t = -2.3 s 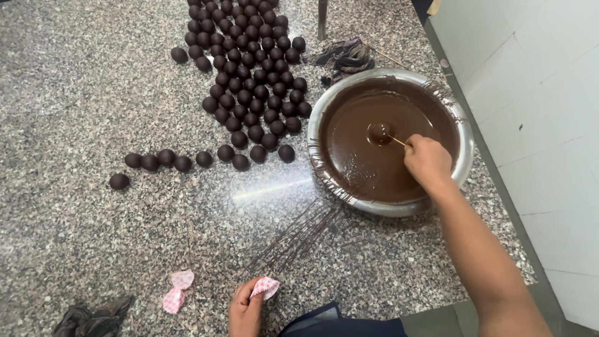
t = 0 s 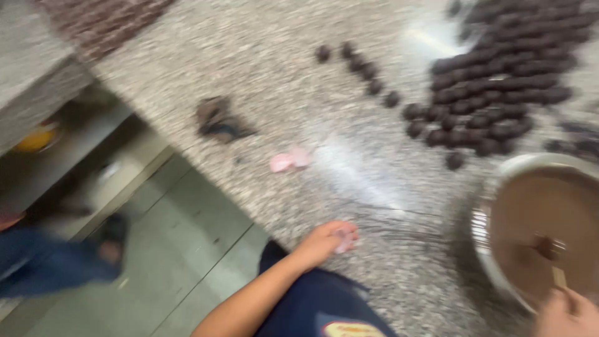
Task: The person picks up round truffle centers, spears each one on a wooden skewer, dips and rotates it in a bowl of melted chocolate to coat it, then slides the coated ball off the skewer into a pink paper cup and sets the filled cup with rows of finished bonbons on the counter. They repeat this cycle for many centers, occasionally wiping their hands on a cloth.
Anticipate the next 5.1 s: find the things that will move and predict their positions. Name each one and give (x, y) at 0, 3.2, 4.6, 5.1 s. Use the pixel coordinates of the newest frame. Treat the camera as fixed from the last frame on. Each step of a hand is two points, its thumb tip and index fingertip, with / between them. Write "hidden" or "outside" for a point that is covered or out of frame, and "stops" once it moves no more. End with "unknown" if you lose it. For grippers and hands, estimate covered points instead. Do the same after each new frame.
wooden skewer: (559, 276) (590, 291) hidden hidden
round chocolate truffle: (548, 248) (584, 258) hidden hidden
right hand: (555, 302)/(557, 298) (590, 309)/(596, 305) unknown

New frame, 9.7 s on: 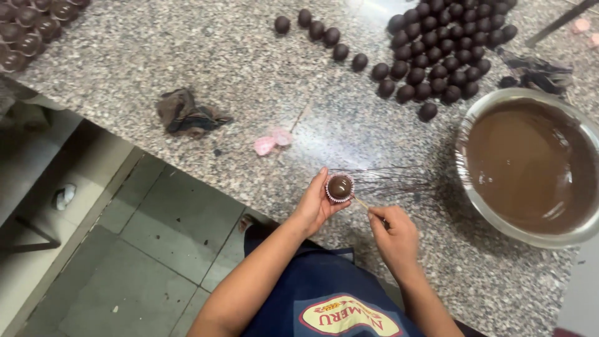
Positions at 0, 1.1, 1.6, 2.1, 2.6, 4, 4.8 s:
wooden skewer: (362, 204) (149, 153) (112, 90) (113, 100) (111, 104) (98, 96) (95, 95)
round chocolate truffle: (340, 186) (84, 136) (56, 61) (62, 71) (62, 79) (52, 71) (41, 71)
pink paper cup: (339, 189) (81, 137) (53, 61) (60, 71) (60, 79) (49, 71) (39, 70)
left hand: (321, 169)/(342, 176) (92, 136)/(126, 134) (92, 107)/(116, 110) (89, 106)/(110, 103) (83, 106)/(103, 101) (84, 104)/(98, 99) (79, 99)/(92, 92)
right hand: (371, 216)/(372, 211) (155, 160)/(158, 157) (117, 96)/(120, 96) (118, 102)/(121, 101) (115, 106)/(118, 105) (106, 102)/(104, 97) (101, 101)/(101, 96)

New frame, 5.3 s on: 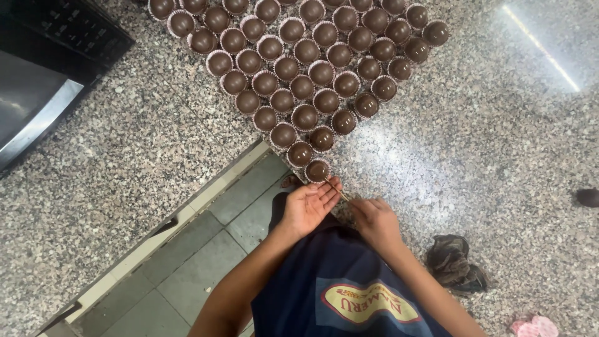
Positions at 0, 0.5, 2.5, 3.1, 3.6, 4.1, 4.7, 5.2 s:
wooden skewer: (339, 191) hidden outside outside outside outside outside outside
left hand: (314, 187)/(330, 178) (318, 206)/(332, 199) unknown
right hand: (353, 210)/(352, 203) (401, 248)/(403, 239) outside outside outside outside outside outside

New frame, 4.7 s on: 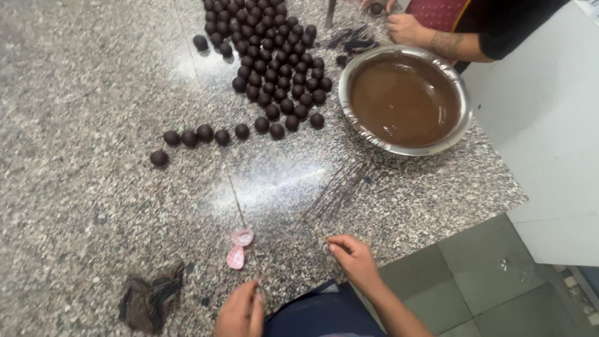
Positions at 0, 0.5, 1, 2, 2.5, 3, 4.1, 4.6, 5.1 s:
wooden skewer: (317, 233) (321, 255) (299, 255) (240, 171) (234, 165) (290, 174) (404, 98) (407, 96) (410, 100)
round chocolate truffle: (222, 138) (222, 138) (222, 138) (199, 133) (200, 131) (270, 143) (402, 82) (403, 82) (415, 78)
left hand: (259, 298)/(256, 283) (224, 285)/(220, 277) (246, 248)/(238, 241) (212, 150)/(220, 135) (213, 150)/(220, 138) (220, 193)/(215, 181) (245, 260)/(233, 254) (282, 211)/(270, 200) (361, 113)/(356, 101)
right hand: (332, 248)/(330, 243) (335, 267)/(332, 261) (320, 269)/(317, 263) (249, 182)/(245, 181) (240, 173)/(237, 173) (296, 184)/(295, 182) (413, 102)/(414, 104) (416, 98)/(416, 99) (421, 105)/(420, 106)

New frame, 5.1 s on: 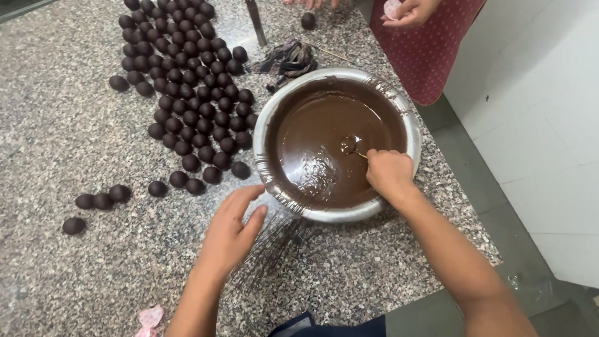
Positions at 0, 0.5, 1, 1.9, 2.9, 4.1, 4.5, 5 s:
wooden skewer: (361, 155) (363, 158) (365, 159) (364, 172) (357, 174) (354, 179) stops
round chocolate truffle: (348, 145) (342, 149) (347, 149) (345, 154) (338, 156) (335, 159) stops
pink paper cup: (393, 9) (393, 9) (393, 9) (393, 9) (219, 239) (240, 247) (254, 233) (261, 226)
left hand: (263, 210)/(261, 189) (300, 151)/(301, 137) (306, 150)/(306, 139) (204, 207)/(203, 207) (221, 231)/(222, 224) (238, 239)/(245, 231) (248, 227)/(256, 218) (254, 222)/(263, 213)
right hand: (374, 162)/(375, 163) (372, 164)/(376, 165) (375, 165)/(380, 168) (371, 181)/(373, 179) (365, 183)/(367, 181) (362, 188)/(364, 183) stops

